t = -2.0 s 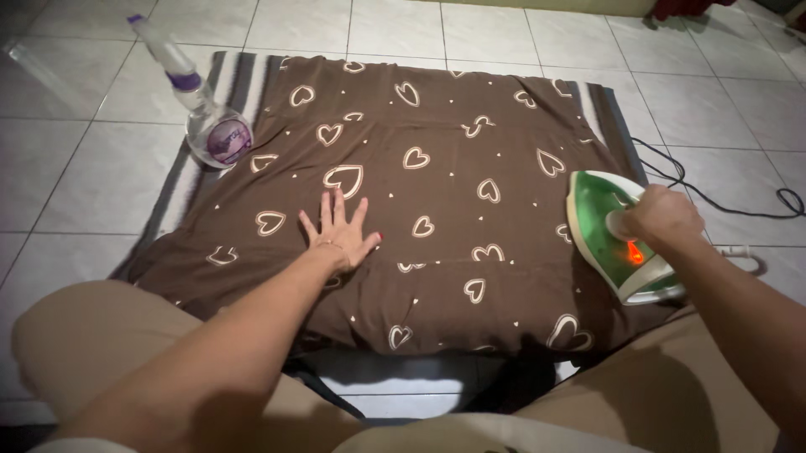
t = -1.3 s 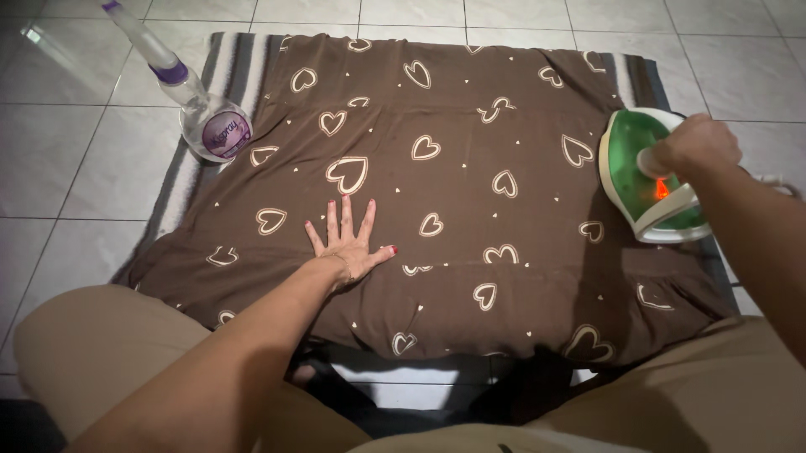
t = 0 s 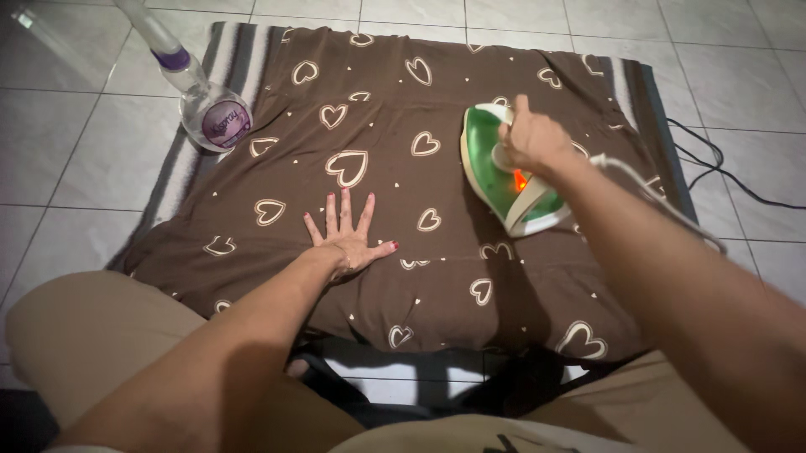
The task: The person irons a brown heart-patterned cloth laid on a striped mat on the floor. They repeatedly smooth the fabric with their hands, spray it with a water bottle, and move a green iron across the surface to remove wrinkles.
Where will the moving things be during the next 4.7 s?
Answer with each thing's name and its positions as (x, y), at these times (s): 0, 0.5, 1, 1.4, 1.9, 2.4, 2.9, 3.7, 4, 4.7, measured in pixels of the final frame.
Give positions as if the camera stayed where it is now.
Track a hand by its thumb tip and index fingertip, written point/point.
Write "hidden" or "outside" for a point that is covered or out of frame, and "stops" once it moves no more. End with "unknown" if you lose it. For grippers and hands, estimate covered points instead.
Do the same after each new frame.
green and white iron: (514, 170) (558, 146) (616, 197) (529, 230) (438, 201) (408, 142) (428, 171) (578, 208) (608, 215) (649, 201)
brown heart-patterned cloth: (416, 198) (416, 198) (416, 198) (416, 198) (416, 198) (416, 198) (416, 198) (416, 198) (416, 198) (451, 191)
left hand: (397, 249)/(369, 195) (394, 249)/(367, 195) (393, 248)/(368, 194) (365, 233)/(324, 185) (341, 237)/(289, 188) (342, 239)/(291, 190) (340, 236)/(293, 192) (435, 302)/(411, 262) (414, 304)/(400, 285) (491, 275)/(473, 271)
right hand: (501, 124)/(518, 112) (548, 114)/(553, 93) (615, 150)/(635, 135) (517, 189)/(525, 168) (410, 166)/(414, 141) (378, 105)/(387, 87) (400, 134)/(407, 115) (566, 165)/(584, 144) (601, 174)/(616, 155) (656, 156)/(661, 140)

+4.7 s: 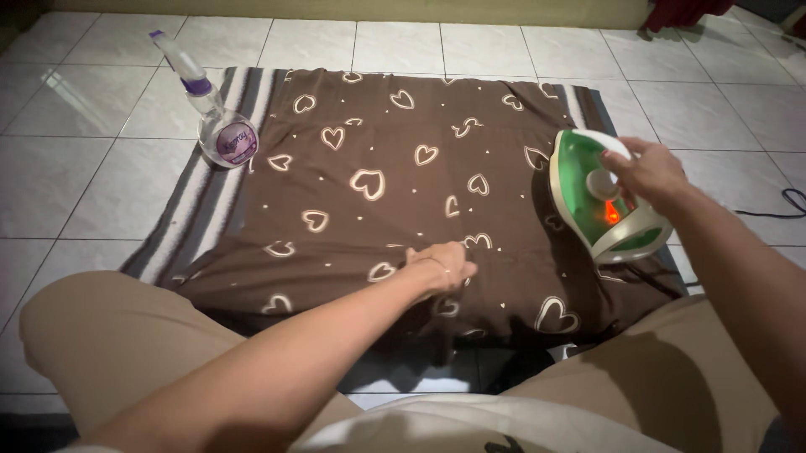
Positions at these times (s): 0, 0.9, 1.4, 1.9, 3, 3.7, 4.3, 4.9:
green and white iron: (607, 198) (470, 182) (427, 221) (384, 196) (335, 223) (316, 179) (323, 208) (325, 215)
brown heart-patterned cloth: (435, 201) (447, 212) (439, 214) (436, 214) (438, 211) (433, 213) (440, 213) (433, 210)
left hand: (472, 270)/(457, 269) (316, 227)/(275, 217) (271, 249)/(262, 259) (261, 236)/(252, 239) (271, 249)/(260, 259) (276, 262)/(260, 263) (267, 270)/(263, 280) (247, 275)/(253, 287)
right hand: (606, 158)/(611, 145) (465, 146)/(456, 118) (406, 189)/(401, 159) (363, 168)/(352, 150) (313, 191)/(298, 160) (290, 145)/(282, 120) (295, 177)/(286, 147) (299, 192)/(275, 167)

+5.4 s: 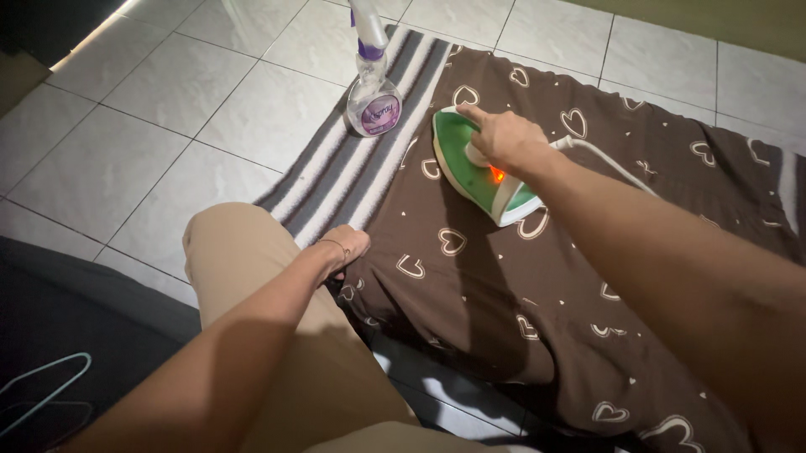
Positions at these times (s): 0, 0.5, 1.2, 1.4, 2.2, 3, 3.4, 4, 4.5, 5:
green and white iron: (486, 166) (520, 180) (462, 237) (456, 211) (459, 184) (456, 168) (450, 182) (443, 221) (470, 245) (544, 228)
left hand: (359, 249)/(357, 260) (361, 244)/(363, 256) (366, 250)/(361, 257) (364, 252)/(361, 259) (365, 256)/(361, 262) (366, 257)/(362, 264) (367, 252)/(365, 261) (366, 250)/(366, 260) (372, 245)/(367, 258) (370, 233)/(362, 248)
right hand: (475, 136)/(460, 105) (515, 154)/(503, 116) (447, 219)/(425, 183) (445, 192)/(417, 158) (451, 160)/(440, 117) (443, 142)/(431, 102) (442, 159)/(430, 115) (427, 204)/(403, 157) (464, 231)/(437, 185) (539, 202)/(536, 157)

